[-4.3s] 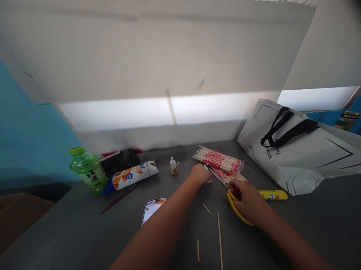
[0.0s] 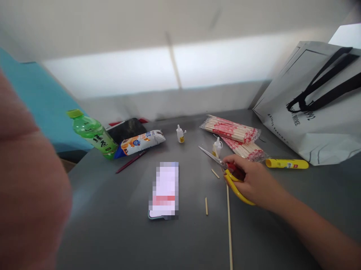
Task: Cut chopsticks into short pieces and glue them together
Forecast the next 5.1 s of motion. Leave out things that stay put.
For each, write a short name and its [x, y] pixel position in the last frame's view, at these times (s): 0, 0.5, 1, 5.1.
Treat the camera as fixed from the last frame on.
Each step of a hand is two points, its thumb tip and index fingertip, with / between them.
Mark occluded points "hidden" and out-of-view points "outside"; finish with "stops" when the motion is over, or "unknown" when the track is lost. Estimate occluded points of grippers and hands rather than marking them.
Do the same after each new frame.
partial length of wooden chopstick: hidden [218, 168] [217, 174] [204, 171]
right hand: [229, 179]/[223, 167] [223, 184]/[219, 172] [215, 187]/[217, 176] unknown

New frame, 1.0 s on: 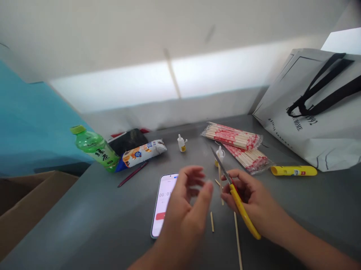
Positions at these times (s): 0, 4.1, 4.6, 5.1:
scissors with yellow and red handles: [233, 190] hidden [237, 207] [240, 211]
partial length of wooden chopstick: [221, 184] [207, 183] [208, 184] [210, 191]
left hand: [206, 186]/[201, 176] [198, 180]/[206, 177] [208, 186]/[214, 196] [213, 192]/[215, 205]

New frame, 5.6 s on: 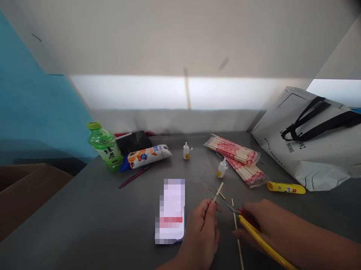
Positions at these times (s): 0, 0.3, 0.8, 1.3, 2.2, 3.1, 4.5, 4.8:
scissors with yellow and red handles: [243, 220] [243, 219] [240, 215] [242, 215] [240, 214] stops
right hand: [235, 232]/[251, 232] [241, 227]/[254, 235] [244, 228]/[255, 233] [252, 233]/[258, 234] [243, 230]/[255, 231] [237, 229]/[251, 231] [239, 230]/[256, 232] [233, 225]/[252, 232]

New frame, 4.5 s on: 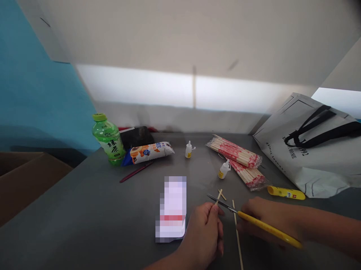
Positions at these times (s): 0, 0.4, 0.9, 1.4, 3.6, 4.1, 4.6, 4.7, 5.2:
right hand: [241, 232]/[258, 234] [235, 227]/[253, 234] [234, 225]/[250, 231] [239, 231]/[253, 234] unknown

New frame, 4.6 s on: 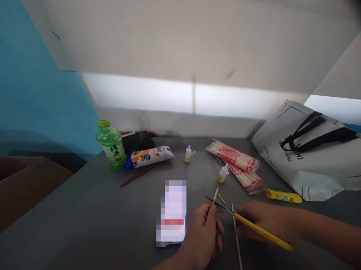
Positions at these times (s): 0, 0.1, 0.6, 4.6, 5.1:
scissors with yellow and red handles: [238, 217] [238, 218] [238, 216] [240, 224] [240, 224]
partial length of wooden chopstick: [213, 202] [213, 203] [213, 203] [201, 203] [204, 203]
left hand: [220, 204]/[222, 211] [220, 204]/[222, 212] [220, 205]/[222, 214] [209, 203]/[210, 216] [212, 204]/[214, 218]
right hand: [240, 238]/[248, 238] [237, 234]/[247, 237] [234, 230]/[247, 234] unknown

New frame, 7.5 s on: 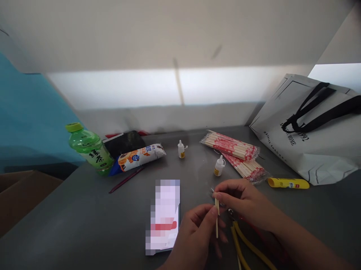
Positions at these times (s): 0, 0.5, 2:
partial length of wooden chopstick: [217, 220] [219, 222] [217, 208]
short chopstick tip piece: [215, 201] [216, 203] [207, 204]
left hand: [221, 206]/[225, 213] [227, 209]/[229, 219] [220, 205]/[218, 206]
right hand: [214, 195]/[216, 203] [215, 201]/[218, 209] [222, 212]/[209, 205]

